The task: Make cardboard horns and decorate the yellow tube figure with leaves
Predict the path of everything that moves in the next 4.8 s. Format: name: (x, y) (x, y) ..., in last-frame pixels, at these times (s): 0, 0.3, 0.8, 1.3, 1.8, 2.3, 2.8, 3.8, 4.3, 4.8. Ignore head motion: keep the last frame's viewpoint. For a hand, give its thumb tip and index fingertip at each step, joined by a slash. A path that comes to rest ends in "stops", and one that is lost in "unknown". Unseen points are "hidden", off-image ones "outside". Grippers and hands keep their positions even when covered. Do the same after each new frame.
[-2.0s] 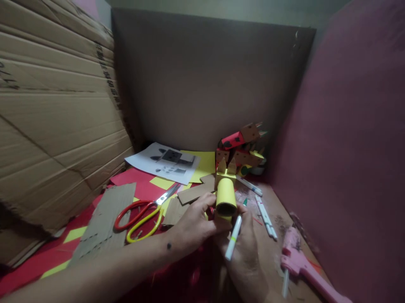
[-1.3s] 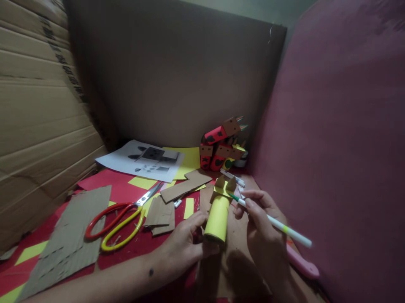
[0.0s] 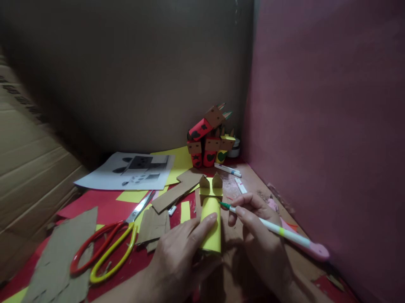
white marker with green tip: (265, 223) (264, 223) (263, 223) (262, 222) (265, 225) (261, 223) (263, 227) (263, 227) (260, 226) (261, 232)
right hand: (236, 204)/(233, 209) (235, 204)/(232, 209) (234, 203)/(232, 209) (234, 203)/(231, 210) (234, 204)/(232, 210) (233, 204)/(231, 211) (234, 207)/(233, 215) (234, 207)/(233, 214) (232, 208)/(231, 213) (231, 212)/(230, 219)

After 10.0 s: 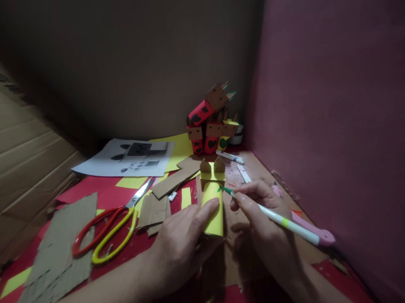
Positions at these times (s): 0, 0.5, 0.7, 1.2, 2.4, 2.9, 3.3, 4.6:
right hand: (236, 192)/(235, 197) (238, 196)/(237, 202) (237, 193)/(236, 197) (236, 193)/(236, 198) (232, 201)/(238, 199) (235, 198)/(236, 200) (234, 201)/(236, 203) (236, 194)/(236, 202)

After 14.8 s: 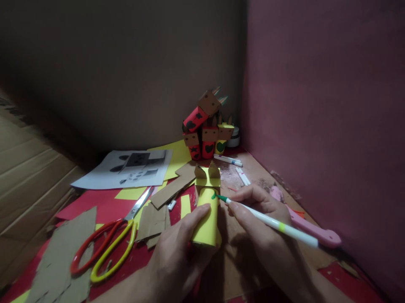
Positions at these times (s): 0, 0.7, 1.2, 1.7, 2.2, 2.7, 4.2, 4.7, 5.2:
yellow tube figure with cardboard horns: (206, 205) (206, 205) (206, 205) (206, 205) (206, 205) (208, 207) (210, 210) stops
white marker with green tip: (265, 219) (266, 219) (266, 221) (269, 220) (276, 224) (281, 225) hidden hidden (279, 203)
left hand: (205, 240)/(207, 210) (205, 239)/(206, 209) (205, 240)/(207, 209) (206, 240)/(207, 209) (202, 240)/(205, 210) (206, 245)/(197, 204) (217, 258)/(214, 219) (212, 255)/(209, 214) (205, 246)/(210, 210)
right hand: (228, 202)/(231, 207) (229, 202)/(232, 206) (230, 203)/(231, 208) (231, 202)/(232, 205) (235, 203)/(237, 206) (240, 203)/(241, 202) unknown

